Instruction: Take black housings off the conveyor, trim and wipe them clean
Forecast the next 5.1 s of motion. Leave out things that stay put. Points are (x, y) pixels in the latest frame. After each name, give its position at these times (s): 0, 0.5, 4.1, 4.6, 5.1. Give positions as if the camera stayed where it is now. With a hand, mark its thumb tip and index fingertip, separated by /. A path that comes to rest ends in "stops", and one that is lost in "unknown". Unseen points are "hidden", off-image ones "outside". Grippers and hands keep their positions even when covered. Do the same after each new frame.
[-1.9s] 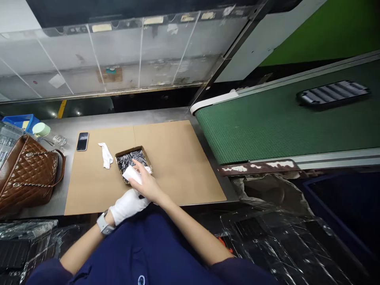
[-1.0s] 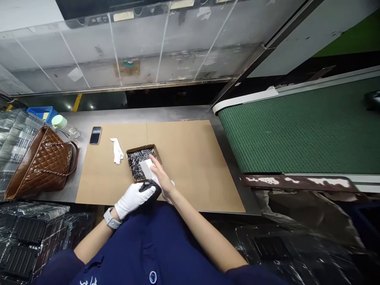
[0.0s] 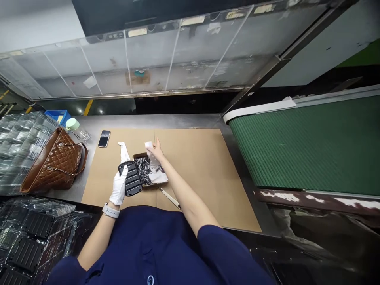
black ribbed housing: (131, 178) (142, 179) (134, 161) (127, 184) (139, 196)
white sponge block: (150, 148) (155, 158) (146, 165) (142, 168) (152, 158)
left hand: (127, 165)/(129, 166) (147, 174)/(146, 168) (131, 160)/(141, 155) (123, 175)/(129, 172) (139, 188)/(142, 188)
right hand: (147, 145)/(154, 138) (153, 154)/(153, 146) (145, 170)/(148, 162) (143, 163)/(145, 163) (185, 225)/(186, 221)

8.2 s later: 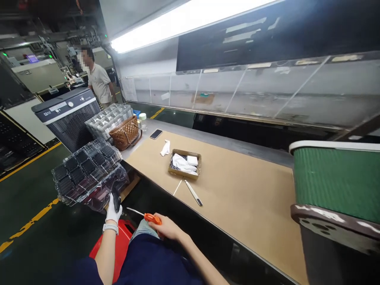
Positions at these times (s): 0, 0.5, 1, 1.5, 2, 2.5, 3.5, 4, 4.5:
black ribbed housing: hidden hidden (152, 186) (167, 196) (175, 215) (167, 222) outside outside outside
orange air blow gun: (152, 219) (163, 215) outside outside outside stops
right hand: (148, 223)/(152, 223) (158, 218)/(159, 216) (251, 263)/(272, 272) outside (177, 219)/(177, 199) (168, 232)/(165, 208) outside outside outside/(261, 262)

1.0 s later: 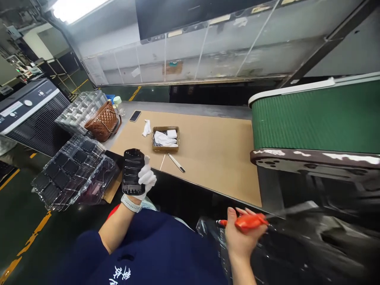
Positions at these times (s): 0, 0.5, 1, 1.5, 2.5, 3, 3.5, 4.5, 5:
black ribbed housing: (133, 172) (148, 177) (159, 192) (152, 201) (247, 250) (243, 256) (228, 251) (138, 149) (125, 139)
orange air blow gun: (249, 222) (219, 231) (216, 228) stops
left hand: (136, 162)/(144, 158) (158, 165)/(168, 171) (162, 195)/(159, 196) (150, 200)/(148, 203) unknown
right hand: (225, 208)/(241, 209) (211, 230)/(220, 237) (160, 195)/(160, 176) (152, 211)/(148, 189) (344, 268)/(260, 219) (350, 277)/(266, 222) (291, 238)/(229, 209) (164, 139)/(167, 137) (168, 136)/(172, 132)

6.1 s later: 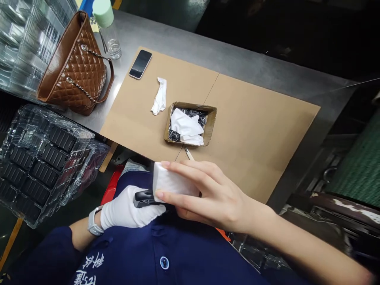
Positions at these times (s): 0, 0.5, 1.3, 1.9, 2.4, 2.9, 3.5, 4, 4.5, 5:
black ribbed housing: (148, 198) (156, 201) (152, 214) (157, 191) (157, 181) (158, 169) (310, 241) hidden hidden hidden
black ribbed housing: outside outside outside outside outside outside outside outside outside (293, 151)
white sponge block: (175, 183) (201, 200) (188, 213) (195, 197) (192, 146) (195, 126) (209, 133) (209, 133) (209, 133) hidden
left hand: (164, 207)/(159, 214) (168, 210)/(164, 215) (167, 224)/(155, 228) (162, 199)/(163, 193) (160, 186)/(166, 175) (166, 167)/(163, 158) (248, 205)/(234, 192) (292, 214)/(265, 201) (278, 193)/(253, 179) outside/(373, 170)
right hand: (181, 198)/(164, 193) (200, 214)/(185, 201) (192, 222)/(173, 218) (193, 214)/(189, 192) (186, 153)/(189, 139) (189, 132)/(194, 126) (329, 253)/(311, 247) unknown

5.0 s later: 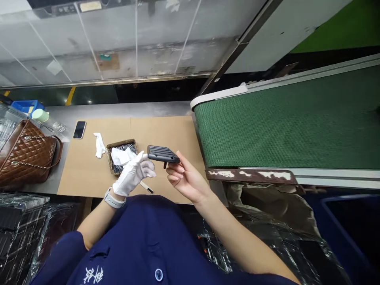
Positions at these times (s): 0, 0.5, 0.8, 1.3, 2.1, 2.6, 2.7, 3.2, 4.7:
black ribbed housing: (163, 154) (156, 161) (155, 170) (161, 174) (151, 184) (128, 199) (125, 201) (116, 192) (128, 189)
white wiping cloth: (122, 156) (122, 156) (122, 156) (122, 156) (122, 156) (122, 156) (122, 156) (117, 158) (114, 160)
left hand: (144, 152)/(150, 158) (144, 157)/(151, 162) (144, 173)/(147, 165) (147, 178)/(147, 176) (144, 189)/(145, 185) (110, 178)/(115, 179) (105, 180)/(109, 182) (89, 184)/(96, 180) (90, 170)/(105, 169)
right hand: (178, 151)/(180, 163) (154, 167)/(161, 178) (152, 186)/(157, 191) (156, 184)/(153, 182) (149, 181)/(151, 185) (128, 153)/(128, 154) (124, 156)/(125, 152) (118, 164)/(119, 158) (114, 179)/(120, 184)

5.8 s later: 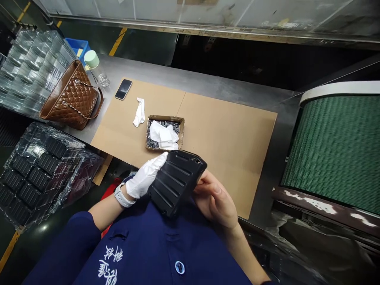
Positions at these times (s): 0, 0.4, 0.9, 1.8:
black ribbed housing: (177, 182) (144, 165) (131, 162) (137, 159)
left hand: (171, 162)/(175, 155) (130, 146)/(160, 149) (114, 145)/(144, 144) (121, 142)/(146, 141)
right hand: (208, 181)/(189, 185) (179, 136)/(174, 132) (162, 137)/(162, 133) (170, 139)/(170, 138)

